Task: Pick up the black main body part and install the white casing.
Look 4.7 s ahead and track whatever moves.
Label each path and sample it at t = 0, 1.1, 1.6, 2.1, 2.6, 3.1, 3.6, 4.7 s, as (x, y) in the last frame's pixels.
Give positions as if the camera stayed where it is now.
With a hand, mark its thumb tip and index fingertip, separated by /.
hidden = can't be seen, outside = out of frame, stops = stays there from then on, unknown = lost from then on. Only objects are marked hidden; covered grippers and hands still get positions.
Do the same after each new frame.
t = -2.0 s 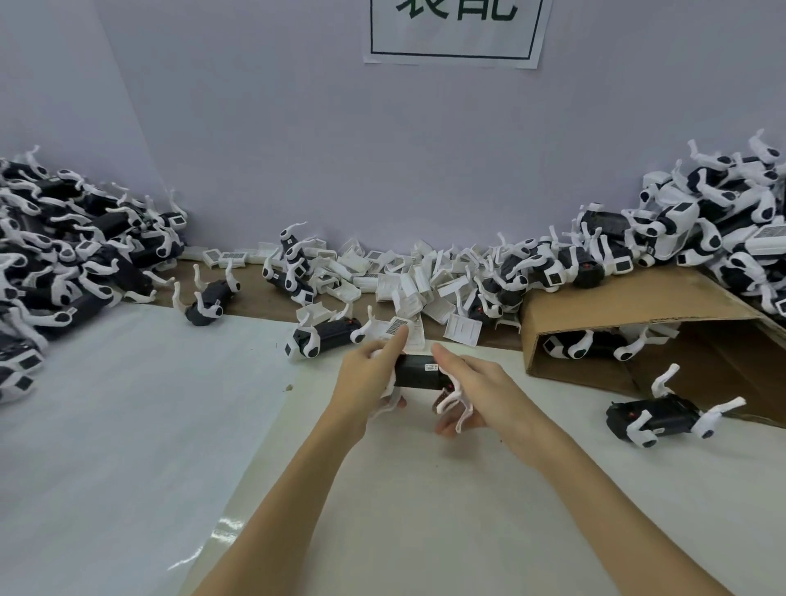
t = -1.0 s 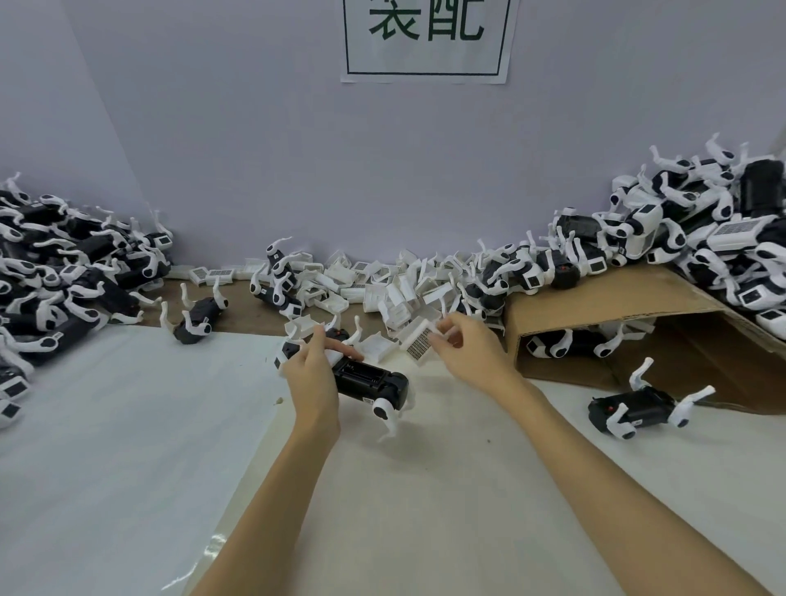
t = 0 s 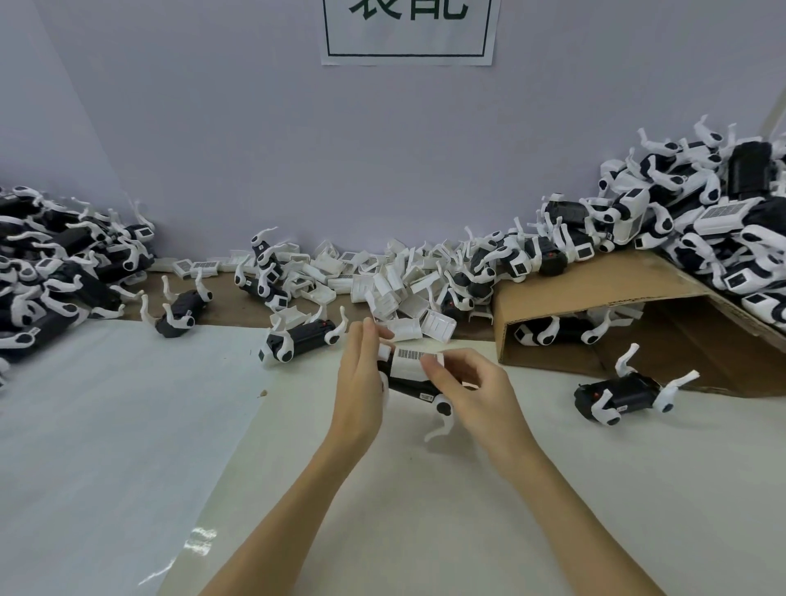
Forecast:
black robot dog body with white legs: (415, 383) (433, 367) (435, 379) (434, 382) (435, 380) (427, 386) (438, 368) (423, 365)
white vented casing: (413, 364) (437, 371) (441, 385) (440, 387) (441, 386) (423, 378) (448, 360) hidden
left hand: (368, 322)/(395, 343) (430, 373)/(425, 341) (433, 381)/(428, 358) (436, 393)/(429, 359) (438, 378)/(426, 353) (411, 332)/(405, 376) (441, 354)/(426, 337) (372, 322)/(400, 341)
right hand: (425, 355)/(429, 360) (428, 382)/(439, 353) (423, 397)/(438, 373) (426, 398)/(437, 393) (432, 382)/(442, 398) (421, 385)/(424, 371) (432, 382)/(440, 348) (452, 354)/(432, 370)

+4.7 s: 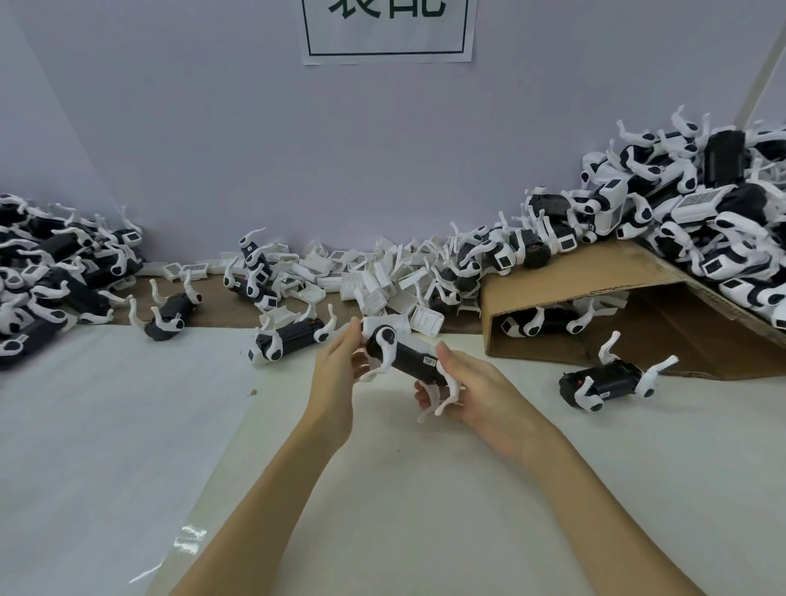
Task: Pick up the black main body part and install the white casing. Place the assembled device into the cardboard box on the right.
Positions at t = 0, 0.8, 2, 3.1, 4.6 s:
black robot dog body with white legs: (409, 359) (358, 373) hidden hidden hidden
black robot dog body with white legs: (291, 338) (291, 338) (298, 334) (430, 361) (401, 376)
left hand: (358, 317)/(386, 336) (268, 303)/(344, 337) (286, 369)/(282, 343) (407, 331)/(408, 343) (349, 306)/(383, 321)
right hand: (436, 346)/(418, 364) (367, 408)/(401, 363) (439, 359)/(417, 369) (457, 334)/(427, 351) (395, 409)/(416, 338)

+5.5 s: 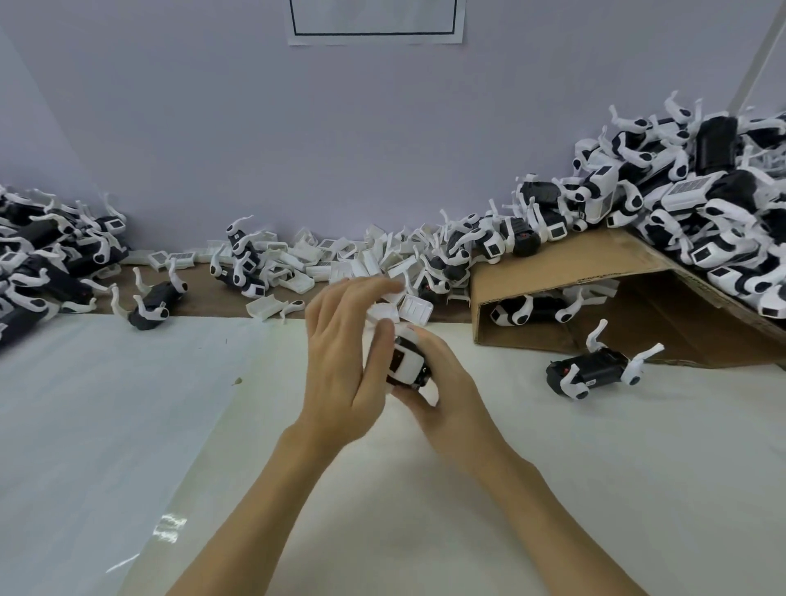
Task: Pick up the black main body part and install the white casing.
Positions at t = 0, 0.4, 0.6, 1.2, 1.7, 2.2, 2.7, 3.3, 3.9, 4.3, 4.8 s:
black robot dog body with white legs: (407, 364) (402, 361) (391, 372) (345, 364) (388, 354) (329, 324) (345, 319) (392, 371) (385, 374) (383, 376) (387, 367)
white vented casing: (416, 310) (416, 310) (416, 310) (416, 310) (416, 310) (413, 309) (426, 324) (440, 349) (397, 349) (391, 366) (398, 364)
left hand: (381, 316)/(400, 286) (352, 305)/(394, 305) (344, 303)/(386, 342) (260, 279)/(334, 332) (361, 317)/(370, 362) (301, 304)/(321, 324) (326, 318)/(315, 319) (365, 320)/(377, 341) (375, 317)/(389, 342) (367, 314)/(375, 325) (371, 306)/(385, 324)
right hand: (390, 380)/(395, 331) (395, 383)/(412, 343) (377, 398)/(403, 339) (362, 405)/(390, 346) (449, 321)/(411, 388) (421, 329)/(416, 310) (444, 327)/(437, 321) (454, 333)/(453, 330) (408, 361)/(395, 320) (382, 394)/(373, 332) (401, 384)/(393, 342)

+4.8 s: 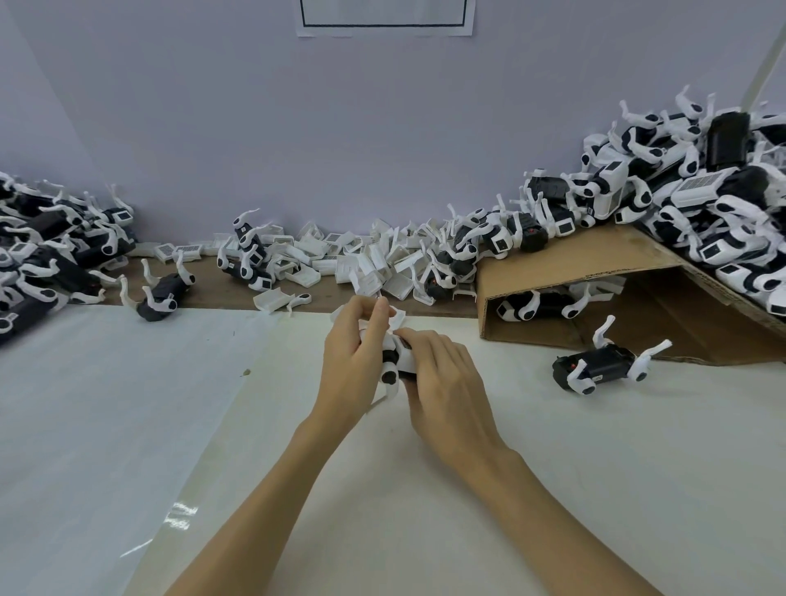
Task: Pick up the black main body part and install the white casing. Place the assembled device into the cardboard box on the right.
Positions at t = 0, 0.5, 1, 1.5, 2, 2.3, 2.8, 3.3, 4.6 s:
black robot dog body with white legs: (395, 360) (416, 352) (417, 383) (415, 378) (427, 345) (409, 348) (623, 173) hidden hidden
white vented casing: (407, 358) (419, 342) (417, 382) (414, 374) (434, 347) (423, 350) hidden hidden hidden
black robot dog body with white legs: (246, 267) (246, 267) (246, 267) (246, 267) (246, 267) (246, 267) (246, 267) (246, 267) (292, 287)
left hand: (381, 299)/(394, 317) (431, 336)/(417, 333) (405, 366)/(416, 355) (418, 371)/(403, 362) (424, 351)/(410, 304) (413, 338)/(392, 304) (346, 293)/(352, 299) (362, 332)/(365, 336) (320, 309)/(295, 285)
right hand: (409, 378)/(401, 336) (437, 368)/(426, 340) (426, 372)/(418, 377) (409, 388)/(413, 365) (425, 365)/(432, 340) (414, 381)/(427, 336) (639, 152)/(588, 190) (405, 328)/(387, 338) (407, 325)/(382, 331)

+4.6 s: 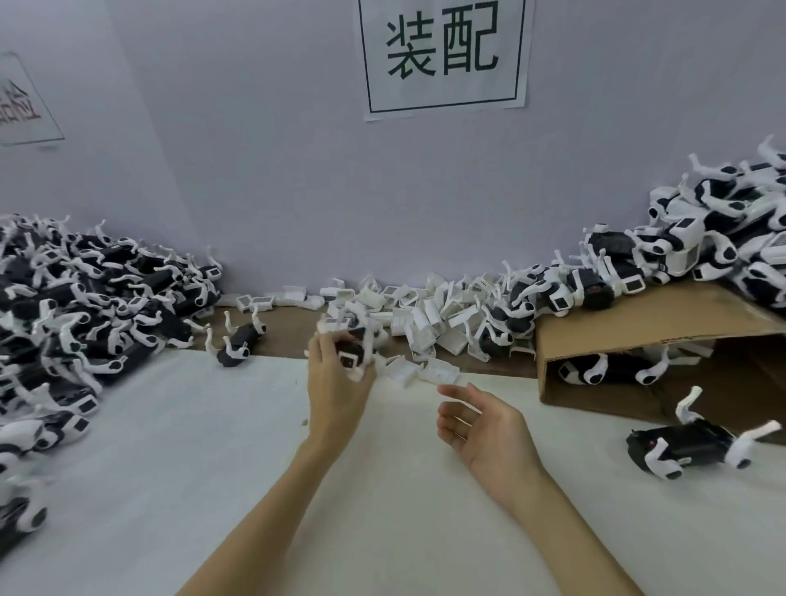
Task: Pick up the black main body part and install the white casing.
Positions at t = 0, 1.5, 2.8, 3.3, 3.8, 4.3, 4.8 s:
black robot dog body with white legs: (350, 344) (448, 401) (447, 416) (398, 424) (414, 414) (428, 429) (404, 415)
left hand: (375, 364)/(353, 340) (410, 408)/(426, 354) (386, 353)/(435, 383) (322, 340)/(391, 380) (348, 340)/(404, 348) (415, 369)/(424, 415) (357, 344)/(400, 384)
right hand: (461, 387)/(435, 390) (497, 444)/(476, 380) (455, 442)/(476, 384) (410, 471)/(437, 410) (428, 452)/(451, 395) (465, 396)/(462, 464) (423, 440)/(436, 410)

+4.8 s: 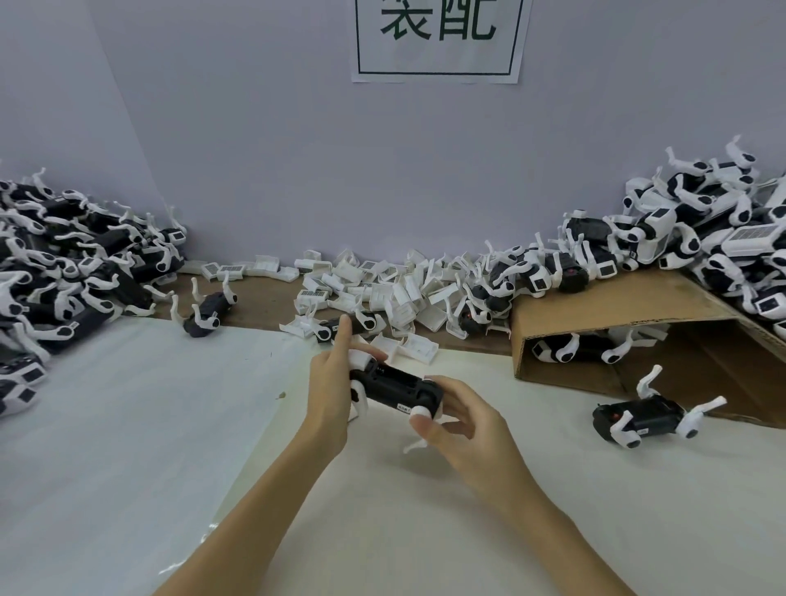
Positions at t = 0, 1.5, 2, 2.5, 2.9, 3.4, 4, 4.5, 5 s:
black robot dog body with white legs: (395, 387) (401, 391) (398, 390) (428, 396) (426, 396) (425, 395) (429, 398) stops
white vented casing: (419, 349) (481, 386) (493, 384) (496, 362) (459, 404) (457, 403) (450, 391) (451, 390) (442, 390)
left hand: (343, 316)/(385, 358) (378, 335)/(395, 356) (382, 413)/(391, 369) (413, 414)/(416, 363) (420, 416)/(423, 364) (424, 411)/(423, 363) (432, 417)/(435, 369) (433, 404)/(433, 368) (434, 404)/(438, 367)
right hand: (410, 412)/(420, 383) (472, 402)/(490, 376) (494, 370)/(485, 349) (478, 377)/(486, 336) (479, 383)/(471, 400) (459, 389)/(478, 377) (460, 396)/(438, 367) (450, 407)/(441, 361) (435, 422)/(431, 367)

